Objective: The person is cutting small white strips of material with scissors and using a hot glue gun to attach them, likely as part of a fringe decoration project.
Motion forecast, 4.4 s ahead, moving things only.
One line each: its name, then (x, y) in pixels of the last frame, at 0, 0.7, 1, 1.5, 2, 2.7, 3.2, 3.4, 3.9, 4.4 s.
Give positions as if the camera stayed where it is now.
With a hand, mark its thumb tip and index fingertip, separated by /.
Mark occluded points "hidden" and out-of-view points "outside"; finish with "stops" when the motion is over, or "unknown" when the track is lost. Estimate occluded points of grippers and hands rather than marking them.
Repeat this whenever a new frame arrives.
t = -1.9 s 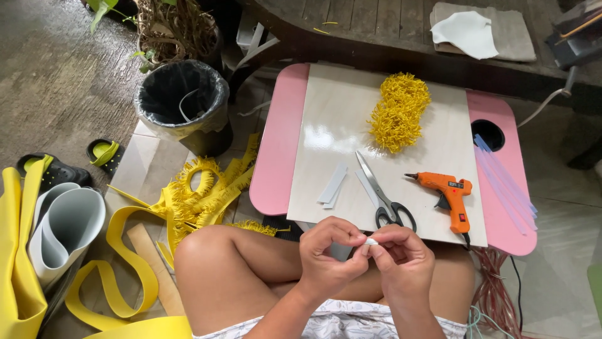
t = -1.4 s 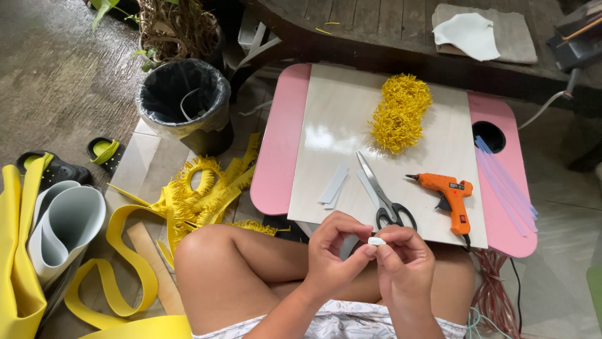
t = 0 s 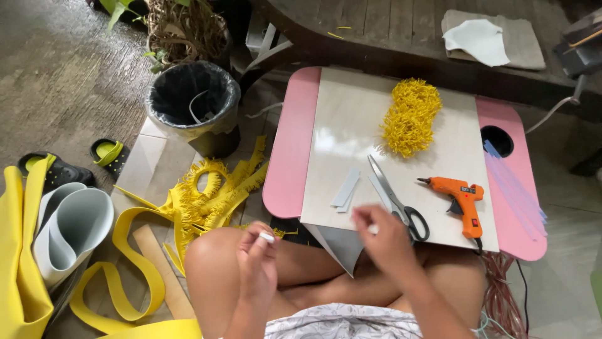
small white foam roll: (267, 237) (289, 239) (293, 242) (354, 243) hidden hidden (377, 238) (387, 243) (388, 248) (388, 248)
white foam strip: (346, 202) (337, 203) (355, 192) (376, 197) (389, 204) (386, 214) (380, 227) (385, 233) (383, 239) (383, 241)
black-handled scissors: (397, 204) (397, 204) (397, 204) (406, 200) (460, 236) (444, 262) (433, 269) (433, 274) (414, 279) (410, 271)
left hand: (264, 240)/(263, 236) (288, 240)/(285, 236) (291, 244)/(288, 240) (352, 245)/(352, 243) (381, 215)/(376, 213) (376, 226)/(373, 224) (373, 241)/(373, 238) (383, 248)/(377, 244) (382, 253)/(377, 250) (384, 255)/(377, 252)
right hand: (356, 220)/(356, 214) (344, 199)/(343, 196) (359, 192)/(356, 186) (404, 229)/(412, 209) (457, 265)/(456, 237) (438, 294)/(431, 264) (427, 298)/(421, 268) (412, 301)/(419, 273) (413, 296)/(396, 274) (407, 289)/(392, 270)

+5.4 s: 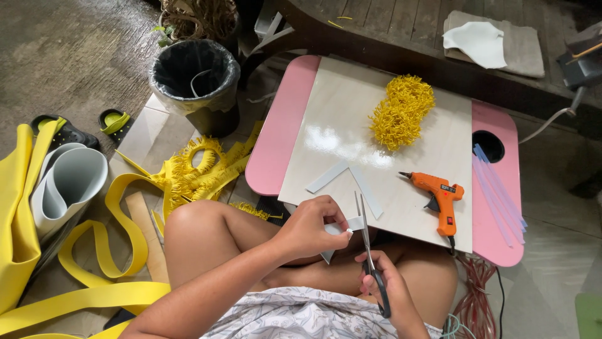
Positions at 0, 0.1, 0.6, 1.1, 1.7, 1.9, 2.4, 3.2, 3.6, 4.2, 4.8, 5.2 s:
small white foam roll: (349, 232) (349, 232) (347, 227) (343, 218) (322, 215) (321, 222) (314, 202) (321, 205) (322, 204) (310, 209) (303, 219) (306, 232)
white foam strip: (347, 225) (347, 225) (345, 221) (342, 210) (331, 215) (334, 224) (319, 197) (324, 200) (323, 199) (314, 203) (309, 208) (359, 213)
black-handled scissors: (369, 255) (369, 255) (366, 250) (378, 231) (364, 219) (358, 212) (357, 229) (342, 234) (342, 234) (337, 184) (304, 169) (304, 169)
left hand: (344, 238)/(340, 234) (344, 238)/(340, 235) (342, 233)/(338, 231) (340, 220)/(335, 219) (321, 220)/(320, 214) (319, 228)/(320, 223) (313, 207)/(313, 205) (319, 209)/(318, 208) (320, 208)/(319, 206) (309, 213)/(308, 209) (301, 223)/(299, 218) (303, 235)/(303, 226)
right hand: (366, 275)/(358, 259) (365, 275)/(358, 259) (359, 270)/(359, 258) (359, 247)/(366, 231) (344, 233)/(356, 213) (349, 234)/(355, 200) (352, 249)/(345, 235) (329, 248)/(331, 238) (329, 249)/(333, 241) (337, 208)/(346, 187) (329, 200)/(319, 187) (373, 211)/(374, 200)

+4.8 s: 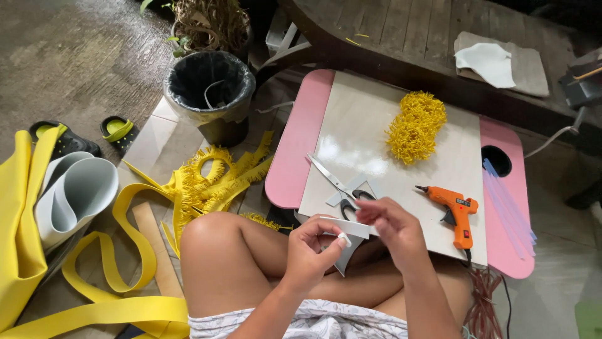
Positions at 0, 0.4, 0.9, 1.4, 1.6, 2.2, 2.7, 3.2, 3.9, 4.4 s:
small white foam roll: (344, 239) (354, 253) (362, 261) (366, 264) (366, 263) (367, 260) (368, 247) (363, 242) (360, 233) (372, 235)
white foam strip: (346, 227) (397, 232) (387, 260) (389, 261) (388, 261) (389, 259) (387, 244) (382, 243) (378, 244) (389, 248)
left hand: (342, 243)/(340, 238) (350, 257)/(351, 248) (359, 269)/(362, 261) (361, 272)/(364, 264) (361, 271)/(363, 263) (363, 267)/(365, 259) (363, 250)/(364, 245) (358, 243)/(362, 228) (351, 229)/(353, 230) (363, 241)/(366, 231)
right hand: (375, 222)/(359, 206) (415, 231)/(416, 221) (382, 277)/(394, 254) (381, 276)/(389, 257) (381, 275)/(386, 258) (380, 272)/(381, 257) (376, 255)/(378, 241) (370, 249)/(373, 244) (359, 248)/(360, 229) (370, 247)/(373, 234)

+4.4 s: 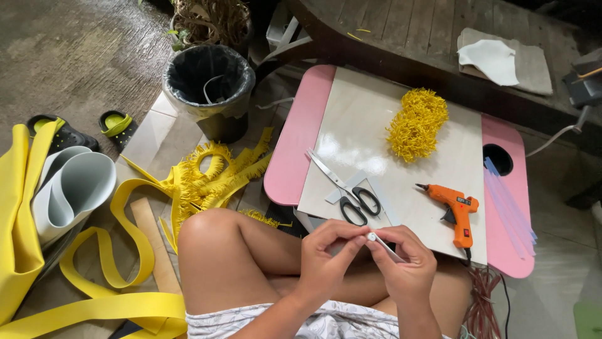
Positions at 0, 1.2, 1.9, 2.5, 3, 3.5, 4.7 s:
small white foam roll: (372, 236) (359, 238) (367, 244) (366, 252) (365, 250) (369, 245) (365, 233)
left hand: (363, 242)/(366, 232) (357, 247)/(360, 236) (361, 251)/(365, 239) (359, 257)/(362, 248) (359, 255)/(362, 232) (363, 252)/(361, 245) (362, 245)/(362, 232)
right hand: (369, 247)/(373, 235) (379, 250)/(380, 236) (377, 255)/(377, 243) (373, 260)/(371, 246) (370, 263)/(369, 247) (372, 259)/(371, 241) (364, 266)/(370, 236)

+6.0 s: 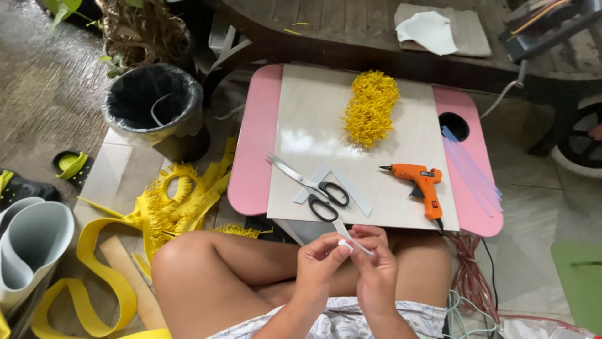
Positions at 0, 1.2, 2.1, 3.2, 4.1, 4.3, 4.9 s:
small white foam roll: (344, 245) (340, 236) (340, 236) (339, 235) (337, 235) (336, 235) (327, 231)
white foam strip: (351, 238) (333, 228) stops
orange hot glue gun: (420, 178) (402, 230) (390, 232) (389, 234) (385, 235) (403, 215) (432, 182)
left hand: (347, 251)/(350, 246) (342, 241)/(336, 237) (341, 242)/(337, 236) (340, 241)/(335, 235) (339, 240)/(333, 235) (338, 241)/(333, 236) (332, 238)/(331, 232)
right hand: (351, 250)/(353, 249) (396, 246)/(397, 227) (384, 245)/(388, 223) (382, 246)/(387, 221) (383, 250)/(385, 221) (397, 231)/(408, 208) (432, 192)/(445, 202)

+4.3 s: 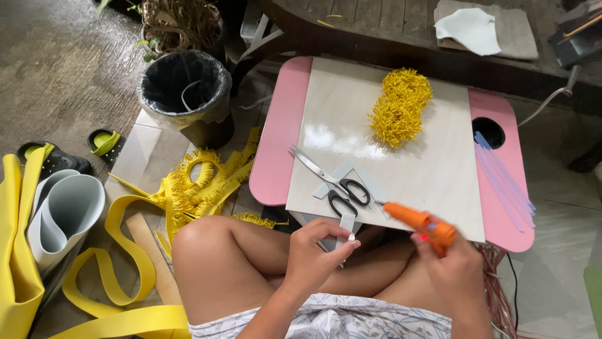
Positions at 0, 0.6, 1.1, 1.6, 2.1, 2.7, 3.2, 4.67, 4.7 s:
small white foam roll: (352, 238) (343, 234) (344, 241) (345, 246) (343, 239) (353, 253) (353, 257) stops
white foam strip: (345, 230) (344, 233) (349, 241) (355, 232) (382, 239) (379, 261) (366, 256) stops
orange hot glue gun: (425, 225) (459, 192) stops
left hand: (354, 245)/(349, 240) (348, 241)/(347, 235) (348, 250)/(349, 242) (350, 253)/(352, 245) (347, 251)/(339, 230) (353, 259)/(352, 255) (352, 263)/(352, 261) stops
right hand: (416, 240)/(431, 217) (457, 202)/(470, 214) (378, 232)/(374, 237) (367, 230)/(369, 228) (388, 234)/(389, 233) (382, 261)/(372, 248) (377, 268)/(363, 252) (375, 274)/(361, 254) (374, 274)/(361, 255)

